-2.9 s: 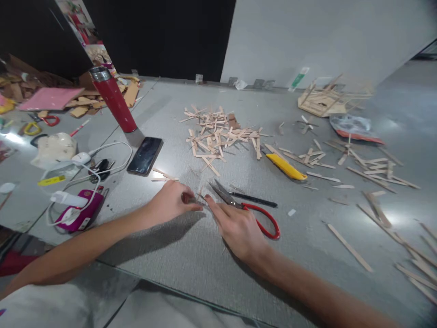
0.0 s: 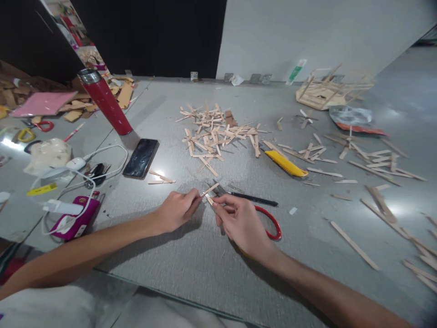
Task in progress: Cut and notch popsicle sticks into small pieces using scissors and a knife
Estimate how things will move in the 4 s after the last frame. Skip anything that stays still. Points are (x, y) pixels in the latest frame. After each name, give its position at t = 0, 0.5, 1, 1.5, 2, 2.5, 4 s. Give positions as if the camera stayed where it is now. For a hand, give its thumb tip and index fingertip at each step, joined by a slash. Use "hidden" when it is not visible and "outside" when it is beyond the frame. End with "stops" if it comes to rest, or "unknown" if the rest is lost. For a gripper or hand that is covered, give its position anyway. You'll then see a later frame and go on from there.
wooden popsicle stick: (208, 190) (208, 191) (207, 190) (205, 189) (207, 191) (202, 183) (196, 178)
left hand: (199, 199)/(197, 204) (199, 200)/(196, 206) (198, 200)/(195, 206) (197, 199)/(195, 205) (199, 201)/(197, 207) (193, 194)/(193, 200) (192, 190)/(191, 198)
right hand: (209, 203)/(208, 207) (208, 201)/(209, 208) (209, 203)/(209, 212) (209, 204)/(209, 211) (208, 202)/(209, 211) (208, 217)/(202, 205) (213, 206)/(205, 196)

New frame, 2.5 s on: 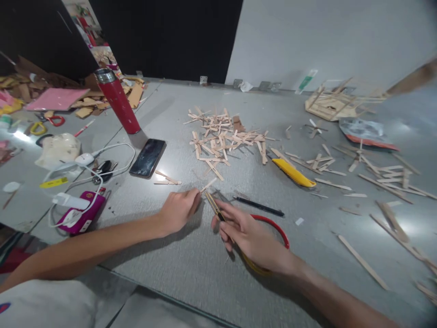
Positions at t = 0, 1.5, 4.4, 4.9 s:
slim metal craft knife: (216, 209) (209, 195) (210, 194) (213, 191)
right hand: (213, 220)/(207, 208) (218, 210)/(210, 199) (216, 207)/(208, 214) (216, 207)/(225, 228)

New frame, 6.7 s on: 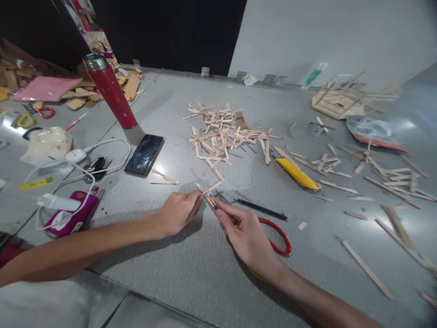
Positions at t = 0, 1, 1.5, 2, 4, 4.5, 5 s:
wooden popsicle stick: (210, 189) (216, 193) (220, 201) (212, 203) (224, 249) (223, 247) (231, 254)
scissors with red and yellow handles: (249, 218) (249, 218) (247, 223) (286, 224) (238, 260) (240, 258) (241, 257)
slim metal craft knife: (214, 205) (240, 188) stops
left hand: (200, 199)/(199, 205) (199, 206)/(203, 216) (202, 209)/(205, 222) (192, 188)/(192, 197) (223, 213)/(220, 235) (221, 211)/(219, 236) (225, 217)/(214, 232)
right hand: (216, 210)/(208, 199) (253, 206)/(251, 199) (258, 247)/(253, 238) (293, 243)/(261, 252) (211, 280)/(208, 279) unknown

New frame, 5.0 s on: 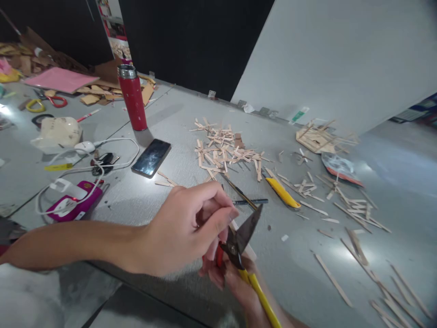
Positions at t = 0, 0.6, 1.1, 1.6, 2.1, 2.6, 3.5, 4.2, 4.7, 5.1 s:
wooden popsicle stick: (241, 238) (242, 238) (249, 241) (252, 243) (250, 243) (249, 243) (260, 247) (252, 241) (256, 232) (255, 233)
left hand: (237, 211)/(228, 222) (235, 212)/(226, 223) (238, 211)/(227, 226) (239, 214)/(226, 231) (240, 215)/(227, 230) (237, 215)/(225, 232) (244, 224)/(225, 235) (244, 230)/(224, 242) (237, 221)/(218, 234) (245, 216)/(227, 230)
right hand: (213, 270)/(206, 264) (218, 266)/(207, 276) (229, 289)/(205, 270) (237, 283)/(205, 274) (226, 275)/(212, 279) (217, 268)/(205, 279) (237, 292)/(209, 267) (237, 271)/(219, 268) unknown

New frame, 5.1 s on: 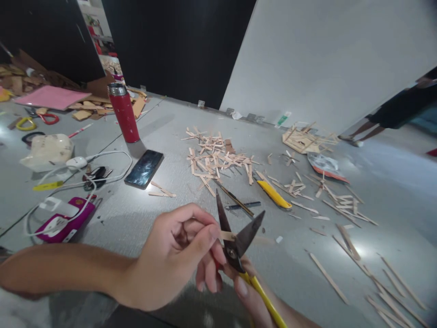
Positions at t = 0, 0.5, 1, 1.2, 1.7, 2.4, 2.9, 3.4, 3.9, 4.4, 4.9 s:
wooden popsicle stick: (239, 238) (236, 242) (230, 249) (232, 246) (236, 248) (240, 253) (240, 252) (243, 255) (240, 245) (216, 193) (235, 225)
scissors with red and yellow handles: (234, 258) (231, 262) (226, 263) (227, 262) (229, 264) (232, 271) (233, 272) (233, 272) (231, 265) (210, 236) (202, 243)
left hand: (228, 222)/(215, 237) (223, 218)/(216, 235) (222, 226)/(214, 247) (222, 226)/(211, 247) (226, 225)/(214, 244) (225, 231)/(215, 248) (225, 230)/(215, 247) (226, 232)/(214, 248) (227, 221)/(213, 238) (196, 176)/(182, 191) (217, 199)/(202, 217)
right hand: (236, 280)/(205, 281) (234, 294)/(200, 279) (229, 305)/(202, 282) (222, 284)/(202, 276) (218, 277)/(207, 279) (214, 252)/(209, 277) unknown

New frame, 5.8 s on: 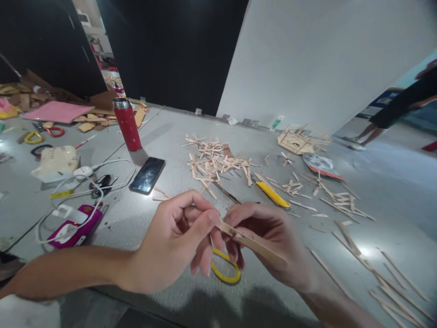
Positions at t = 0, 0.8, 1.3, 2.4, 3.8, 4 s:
wooden popsicle stick: (246, 241) (250, 238) (251, 233) (247, 228) (238, 225) (239, 224)
left hand: (227, 207)/(212, 226) (227, 212)/(212, 231) (226, 213)/(213, 232) (223, 213)/(211, 231) (223, 217)/(221, 224) (217, 219)/(231, 223)
right hand: (236, 230)/(228, 233) (236, 237)/(234, 234) (236, 233)/(236, 233) (232, 223)/(230, 229) (242, 239)/(232, 229) (242, 227)/(235, 228)

